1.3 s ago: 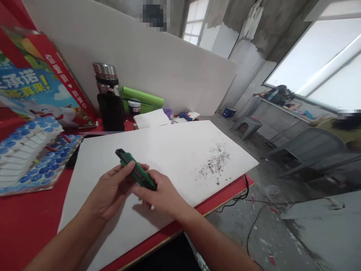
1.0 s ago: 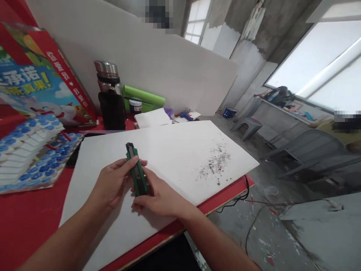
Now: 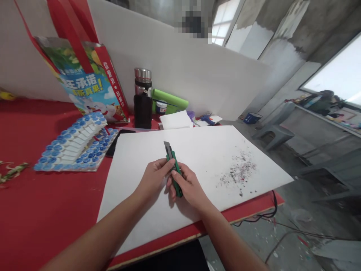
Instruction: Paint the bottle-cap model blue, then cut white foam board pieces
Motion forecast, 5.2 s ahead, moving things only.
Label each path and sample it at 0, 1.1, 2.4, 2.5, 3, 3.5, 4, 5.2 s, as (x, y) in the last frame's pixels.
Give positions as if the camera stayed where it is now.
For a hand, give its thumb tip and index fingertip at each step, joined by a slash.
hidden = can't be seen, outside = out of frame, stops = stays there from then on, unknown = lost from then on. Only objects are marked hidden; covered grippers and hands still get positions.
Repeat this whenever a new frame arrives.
green utility knife: (173, 169) (200, 156) (175, 138) (175, 137) (176, 139) (176, 141) (179, 146) (180, 146)
large white foam board: (191, 167) (191, 167) (191, 167) (191, 167) (191, 167) (191, 167) (191, 167) (178, 175)
left hand: (175, 157)/(177, 169) (175, 147)/(173, 138) (171, 147)/(169, 139) (170, 147)/(169, 138) (170, 144)/(171, 137) (171, 144)/(170, 137) (171, 144)/(171, 137) (187, 234)/(193, 194)
right hand: (172, 169)/(171, 171) (199, 161)/(199, 157) (177, 145)/(178, 142) (173, 145)/(176, 142) unknown

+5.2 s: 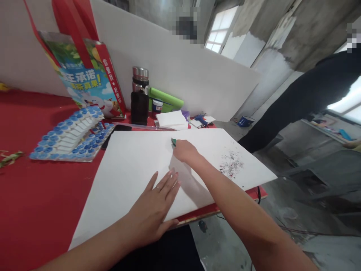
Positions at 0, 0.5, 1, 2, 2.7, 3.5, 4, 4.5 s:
green utility knife: (174, 142) (173, 139) (172, 139) (174, 149) (178, 159) (182, 175) (187, 198) (191, 221)
left hand: (176, 221)/(183, 185) (183, 215)/(183, 182) (180, 208)/(176, 175) (180, 207)/(175, 174) (178, 206)/(175, 174) (181, 207)/(175, 174) (182, 209)/(175, 174) (179, 204)/(175, 173)
right hand: (178, 151)/(175, 150) (175, 148)/(174, 144) (175, 150)/(174, 143) (177, 160)/(178, 149) (179, 171)/(182, 158) (187, 191)/(187, 171) (195, 220)/(192, 192) (204, 262)/(196, 213)

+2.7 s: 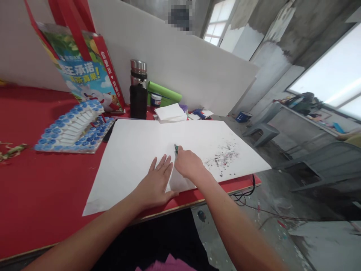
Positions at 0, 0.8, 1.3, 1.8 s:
green utility knife: (177, 150) (181, 164) (185, 185) (190, 204)
right hand: (178, 160)/(180, 149) (186, 178)/(185, 160) (193, 202)/(191, 179) (202, 237)/(194, 198)

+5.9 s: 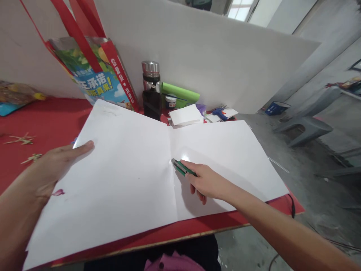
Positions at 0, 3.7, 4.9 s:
green utility knife: (184, 169) (226, 181) (307, 149)
white foam board piece with pink mark: (110, 181) (135, 152) (289, 65)
left hand: (105, 147)/(100, 154) (103, 167)/(105, 158) (151, 157)/(159, 152)
right hand: (185, 178)/(179, 161) (215, 174)/(207, 174) (294, 132)/(309, 143)

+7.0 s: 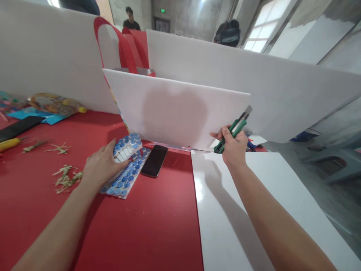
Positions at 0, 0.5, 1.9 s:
green utility knife: (234, 130) (212, 124) (214, 125)
white foam board piece with pink mark: (175, 111) (155, 115) (156, 108)
blue and white bottle-cap model: (125, 166) (121, 170) (121, 174)
right hand: (223, 124)/(226, 129) (202, 119)/(206, 121) (205, 115)/(210, 119)

